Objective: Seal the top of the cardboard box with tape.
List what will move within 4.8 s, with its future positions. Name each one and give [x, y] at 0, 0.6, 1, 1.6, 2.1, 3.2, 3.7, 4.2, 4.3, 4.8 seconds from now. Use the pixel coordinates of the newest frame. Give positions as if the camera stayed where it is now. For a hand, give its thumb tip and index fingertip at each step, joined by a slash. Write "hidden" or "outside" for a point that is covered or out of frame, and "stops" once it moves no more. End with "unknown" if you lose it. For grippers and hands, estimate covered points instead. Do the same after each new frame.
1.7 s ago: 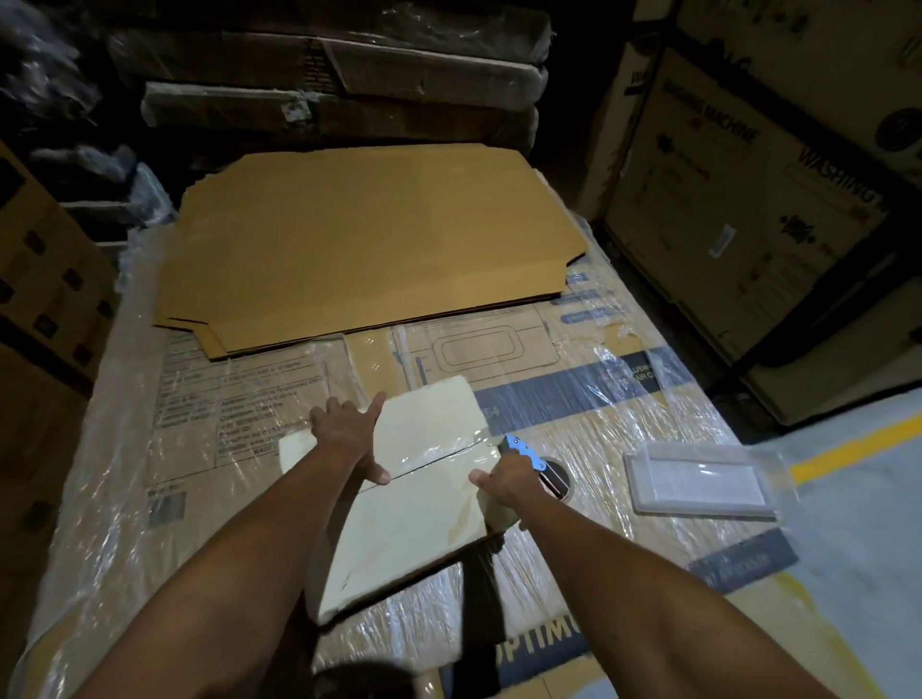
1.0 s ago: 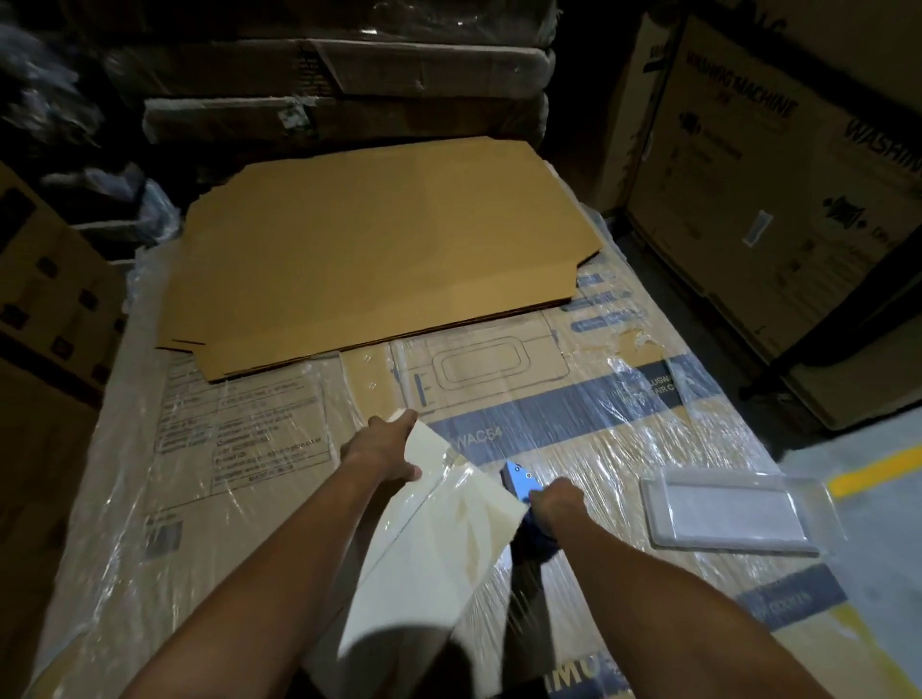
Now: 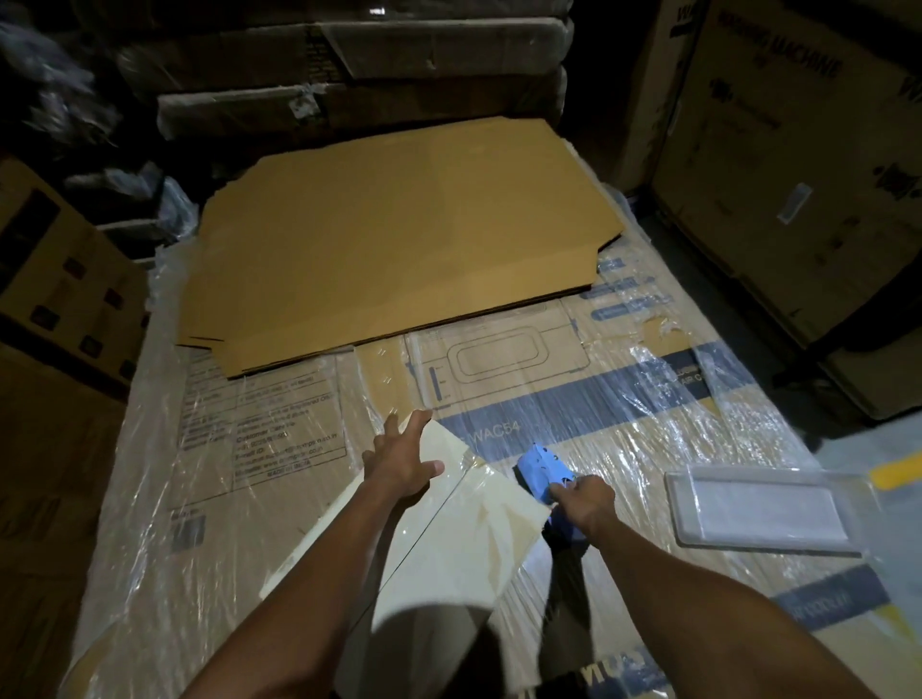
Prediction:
white cardboard box: [418, 545] [430, 520] [430, 520] [430, 520] [430, 520] [430, 520] [431, 529] [423, 538] [421, 533] [421, 541]
blue tape dispenser: [550, 487] [568, 449] [553, 458] [529, 447] [548, 490] [546, 487] [546, 488] [598, 519] [599, 526] [617, 543]
left hand: [440, 464]/[427, 414] [492, 384]/[531, 414] [503, 418]/[520, 421] [445, 402]/[453, 409] [417, 404]/[416, 403] [425, 401]/[417, 372] [458, 434]/[438, 411] [461, 428]/[441, 405] stops
right hand: [552, 488]/[565, 498] [574, 431]/[570, 441] [559, 441]/[554, 449] [546, 418]/[551, 437] [542, 453]/[559, 471] [534, 447]/[556, 459] [536, 448]/[556, 462] [595, 481]/[605, 507] [596, 489]/[602, 515] [615, 507]/[621, 534]

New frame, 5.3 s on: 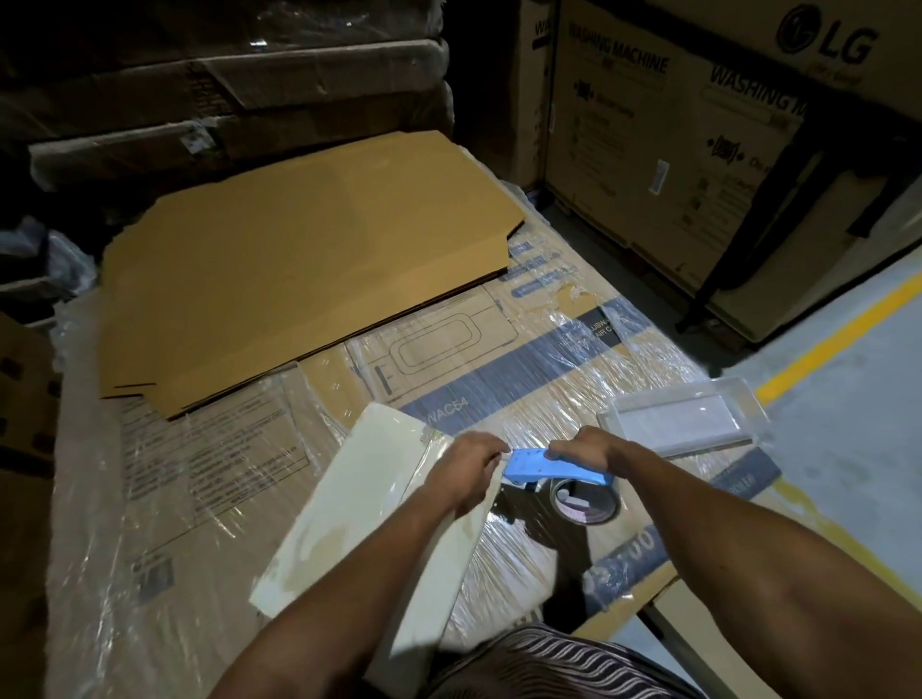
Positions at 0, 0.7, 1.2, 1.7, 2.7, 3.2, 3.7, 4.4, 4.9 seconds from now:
blue tape dispenser: [562, 480] [570, 486] [593, 496] [542, 477] [534, 456] stops
left hand: [498, 456]/[508, 451] [508, 461]/[509, 459] [508, 459]/[510, 460] [511, 463]/[514, 465] [509, 466]/[513, 474] [510, 462]/[510, 463] [462, 428]/[457, 441] [405, 439]/[378, 412] [404, 438]/[380, 404]
right hand: [548, 450]/[566, 465] [558, 457]/[578, 480] [573, 470]/[602, 491] [516, 451]/[553, 448] [529, 464]/[532, 462] [520, 482]/[536, 461] [494, 457]/[506, 464] [459, 475]/[484, 459] [459, 479]/[490, 465]

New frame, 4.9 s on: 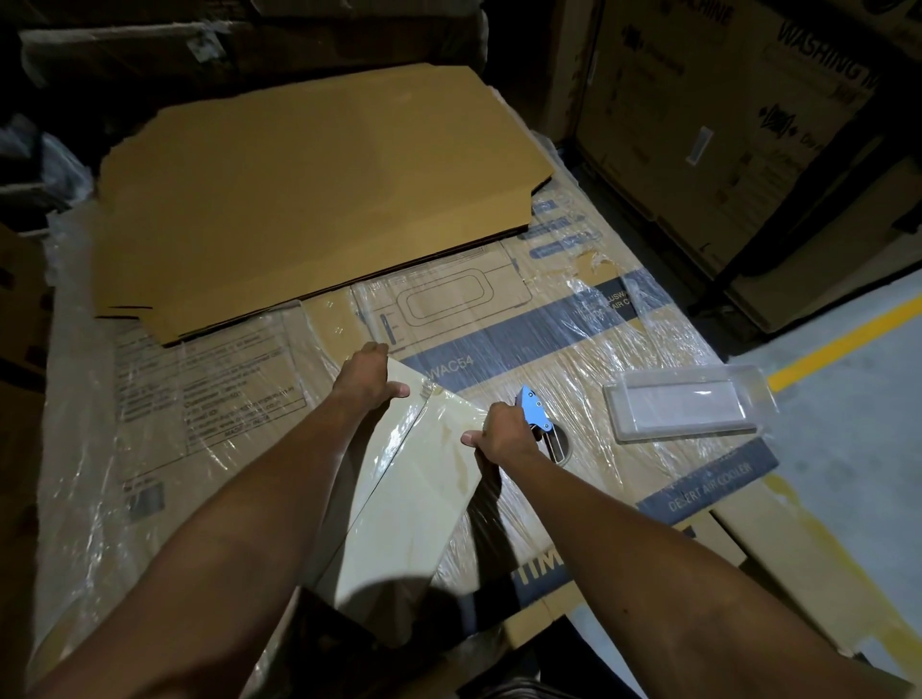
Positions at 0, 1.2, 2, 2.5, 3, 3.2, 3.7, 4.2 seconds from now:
white cardboard box: [383, 476] [387, 472] [386, 405] [391, 402] [390, 405] stops
blue tape dispenser: [542, 424] [542, 424] [542, 424] [529, 420] [532, 424] [532, 424] [550, 390] [480, 441]
left hand: [408, 389]/[386, 353] [379, 387]/[348, 384] [373, 439]/[294, 429] [371, 429]/[302, 422] [363, 436]/[315, 437] [361, 438]/[315, 445] [413, 420]/[406, 397] [402, 434]/[420, 440]
right hand: [460, 435]/[493, 425] [440, 451]/[476, 475] [431, 434]/[472, 403] [512, 435]/[536, 442] [518, 464]/[537, 450] [528, 453]/[534, 452] [557, 368]/[561, 397] [469, 435]/[478, 442]

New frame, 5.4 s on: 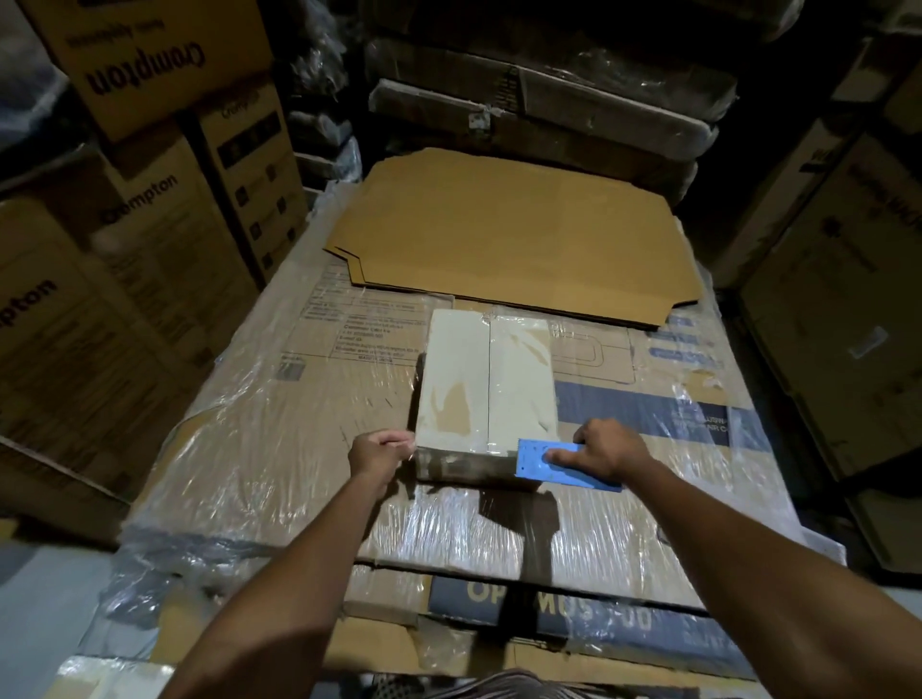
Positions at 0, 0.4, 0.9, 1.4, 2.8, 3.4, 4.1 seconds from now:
left hand: [417, 451]/[414, 440] [417, 452]/[415, 439] [413, 447]/[411, 434] [417, 453]/[415, 447] [467, 411]/[425, 383] stops
right hand: [544, 450]/[587, 463] [540, 449]/[576, 451] [535, 449]/[570, 448] [536, 448]/[570, 446] [578, 465]/[609, 477] [590, 470]/[619, 480] [569, 453]/[604, 458]

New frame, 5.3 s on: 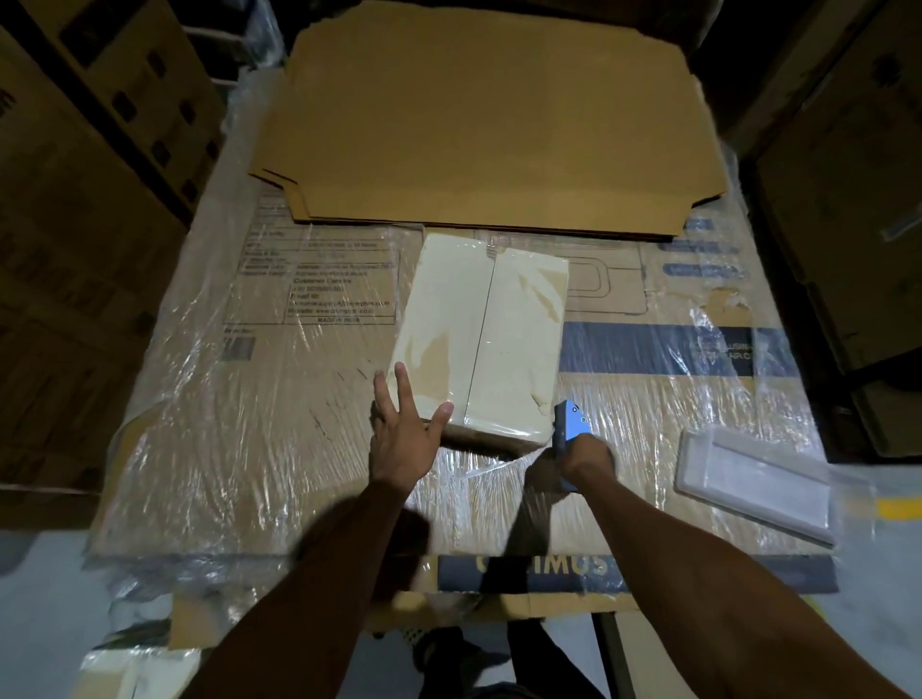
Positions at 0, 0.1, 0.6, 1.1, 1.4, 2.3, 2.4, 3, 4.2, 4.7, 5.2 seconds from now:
white cardboard box: [480, 340] [477, 344] [479, 335] [479, 344] [482, 342] [481, 343] [480, 339] [482, 341] [345, 413] [102, 670] outside
blue tape dispenser: [572, 437] [572, 439] [586, 456] stops
left hand: [448, 404]/[398, 363] [449, 404]/[399, 364] [443, 448]/[453, 414] [426, 443]/[437, 409] [398, 435]/[411, 415] [404, 380]/[385, 383] [411, 367]/[381, 388] [404, 366]/[388, 390] [317, 456]/[277, 469] outside outside
right hand: [561, 453]/[577, 450] [567, 436]/[587, 430] [484, 462]/[477, 431] [554, 444]/[543, 426] [550, 448]/[536, 419] [517, 434]/[539, 432] [511, 421]/[528, 422] [525, 422]/[546, 424] [429, 441]/[421, 411] [215, 648]/[202, 600] outside

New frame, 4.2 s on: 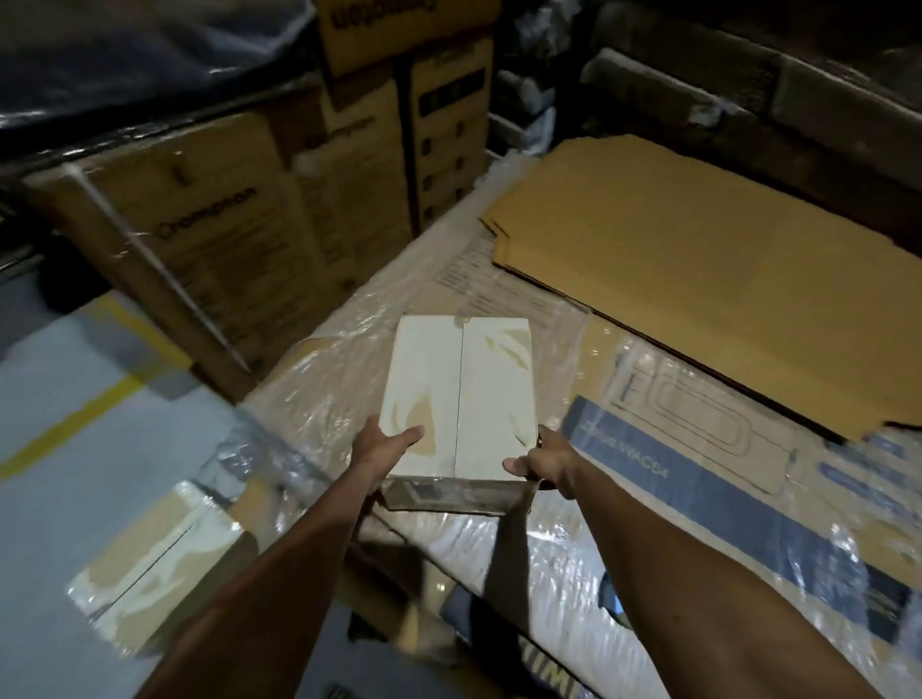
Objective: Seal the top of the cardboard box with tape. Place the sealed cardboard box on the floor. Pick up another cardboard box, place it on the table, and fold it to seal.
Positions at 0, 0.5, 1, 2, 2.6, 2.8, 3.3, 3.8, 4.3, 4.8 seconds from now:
white cardboard box: [460, 406] [221, 475] [74, 551] [96, 550] [60, 549] [60, 549] [60, 549] hidden hidden hidden
left hand: [422, 425]/[388, 420] [191, 523]/[158, 541] [70, 607]/[25, 624] [88, 610]/[48, 618] [26, 515]/[1, 513] [18, 470]/[2, 463] [130, 479]/[137, 440] [419, 696]/[439, 638] outside outside
right hand: [510, 466]/[516, 440] [285, 511]/[291, 477] [168, 544]/[174, 516] [175, 541]/[171, 511] [84, 500]/[90, 445] [77, 466]/[96, 424] [150, 490]/[194, 455] outside outside outside

